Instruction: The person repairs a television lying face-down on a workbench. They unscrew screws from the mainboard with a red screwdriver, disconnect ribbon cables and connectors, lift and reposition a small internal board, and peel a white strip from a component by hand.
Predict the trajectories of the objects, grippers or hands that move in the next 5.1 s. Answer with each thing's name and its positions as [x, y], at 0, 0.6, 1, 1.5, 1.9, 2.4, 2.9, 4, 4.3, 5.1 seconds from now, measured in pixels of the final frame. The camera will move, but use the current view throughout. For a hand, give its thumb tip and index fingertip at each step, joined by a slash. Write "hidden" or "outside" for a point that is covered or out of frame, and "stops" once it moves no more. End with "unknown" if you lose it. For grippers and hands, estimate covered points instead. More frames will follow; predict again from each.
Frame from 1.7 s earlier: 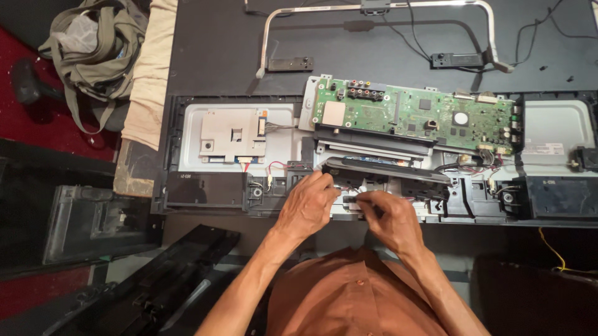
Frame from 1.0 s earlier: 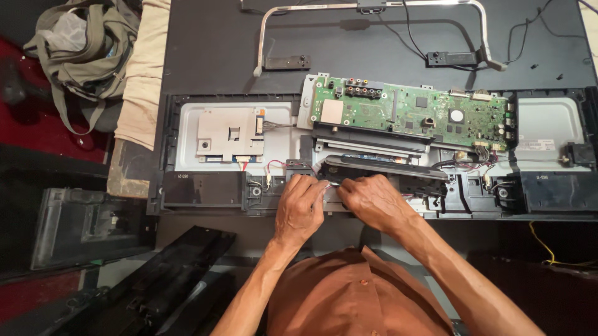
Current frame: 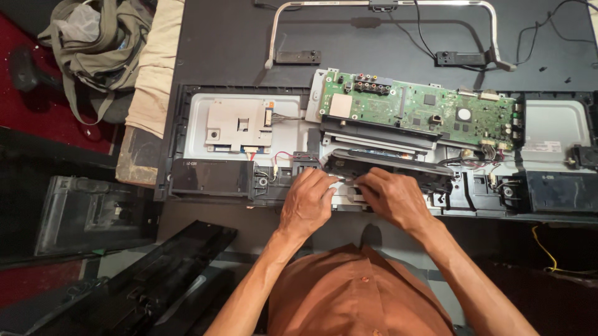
thin red and black wire: [344, 181] [340, 177] [339, 178] [345, 183] [363, 188] stops
left hand: [331, 190]/[335, 180] [331, 190]/[335, 174] [329, 189]/[335, 172] [332, 190]/[338, 183] [335, 192]/[334, 191] [324, 190]/[321, 181] [326, 189]/[328, 183] [318, 187]/[322, 182] [320, 187]/[325, 182] [328, 184]/[331, 182]
right hand: [360, 189]/[359, 183] [355, 193]/[356, 191] [352, 190]/[353, 185] [360, 191]/[360, 184] [384, 201]/[386, 196] [373, 217]/[377, 213] [358, 245]/[362, 240] [357, 244]/[362, 241] [354, 246]/[359, 243] [353, 249]/[358, 246]

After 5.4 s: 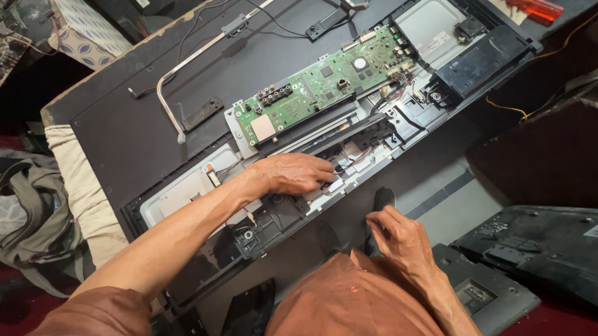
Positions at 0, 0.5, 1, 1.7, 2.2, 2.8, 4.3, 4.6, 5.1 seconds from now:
left hand: [309, 186]/[308, 181] [314, 189]/[311, 183] [309, 189]/[309, 184] [313, 185]/[306, 182] [311, 193]/[310, 188] [309, 194]/[307, 188] [313, 196]/[312, 193] [311, 199]/[307, 193] [308, 200]/[307, 191]
right hand: [369, 224]/[371, 218] [368, 222]/[369, 216] [371, 222]/[373, 216] [369, 218]/[371, 213] [358, 208]/[359, 201] [345, 200]/[344, 191] stops

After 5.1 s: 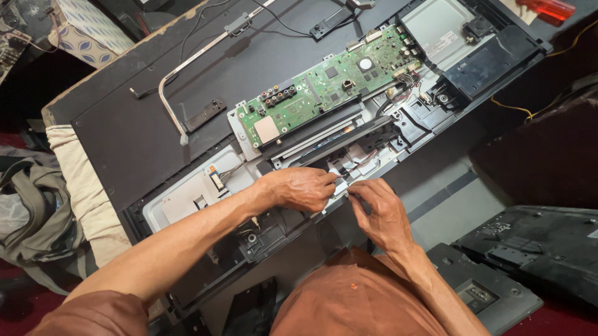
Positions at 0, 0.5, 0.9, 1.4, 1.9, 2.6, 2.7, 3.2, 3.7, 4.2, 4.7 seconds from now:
thin red and black wire: [343, 175] [341, 174] [342, 174] [343, 173] [337, 175] [326, 182] [325, 182] [325, 180] [323, 178] [322, 176] [328, 179]
left hand: [311, 200]/[310, 192] [308, 198]/[309, 190] [308, 196]/[309, 188] [313, 192]/[312, 187] [308, 195]/[308, 180] [320, 201]/[309, 176] [319, 202]/[310, 175] [320, 198]/[305, 172] [322, 196]/[305, 170] [321, 196]/[308, 171] [321, 191]/[323, 180]
right hand: [351, 199]/[350, 190] [351, 198]/[351, 190] [352, 199]/[351, 191] [355, 200]/[355, 192] [346, 196]/[347, 189] [342, 189]/[336, 182] [343, 190]/[337, 183] [346, 191]/[347, 184] [349, 189]/[342, 180] [346, 187]/[340, 177] [344, 189]/[337, 180]

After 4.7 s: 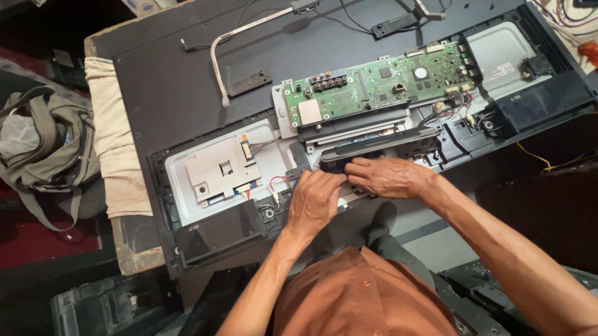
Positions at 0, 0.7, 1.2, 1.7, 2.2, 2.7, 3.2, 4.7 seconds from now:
thin red and black wire: [347, 178] [362, 177] stops
left hand: [338, 188]/[343, 178] [337, 194]/[336, 191] [336, 195]/[340, 189] [339, 194]/[344, 185] [334, 192]/[340, 186] [331, 198]/[336, 193] [341, 193]/[342, 187] [335, 190]/[338, 185]
right hand: [360, 192]/[355, 182] [372, 198]/[370, 186] [361, 207]/[356, 190] stops

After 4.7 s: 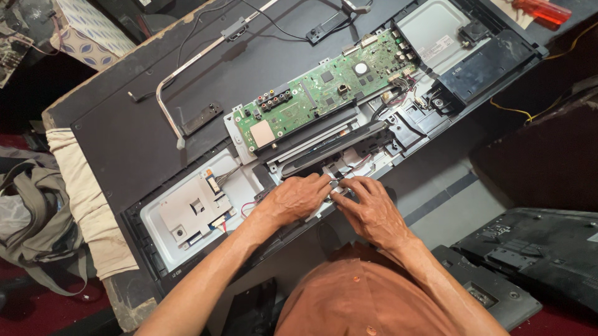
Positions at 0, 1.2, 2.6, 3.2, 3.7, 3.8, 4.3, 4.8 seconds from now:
left hand: [318, 197]/[320, 190] [318, 193]/[324, 185] [332, 202]/[326, 180] [337, 223]/[337, 200] [338, 219]/[335, 196] stops
right hand: [343, 210]/[333, 193] [341, 210]/[333, 194] [337, 196]/[338, 190] [341, 193]/[341, 187] [342, 191]/[343, 184] [342, 190]/[343, 184] [348, 190]/[347, 182] [354, 185]/[355, 178]

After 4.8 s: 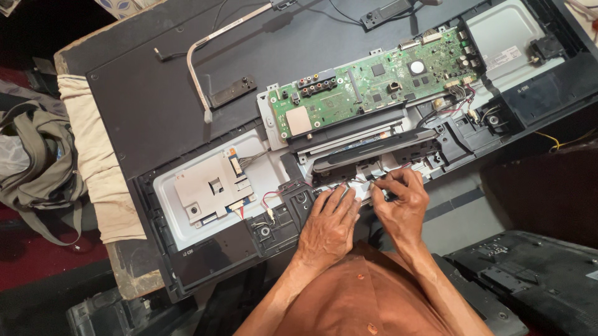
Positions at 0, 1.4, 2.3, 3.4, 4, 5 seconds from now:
thin red and black wire: [364, 181] [363, 180] [367, 180] [354, 174] stops
left hand: [355, 219]/[357, 198] [354, 217]/[356, 197] [363, 207]/[358, 199] [355, 197]/[354, 193] [355, 199]/[355, 191] [347, 204]/[337, 178]
right hand: [375, 187]/[377, 181] [387, 179]/[388, 177] [395, 192]/[383, 185] [368, 187]/[368, 186] [371, 187]/[368, 183] [370, 183]/[371, 175]

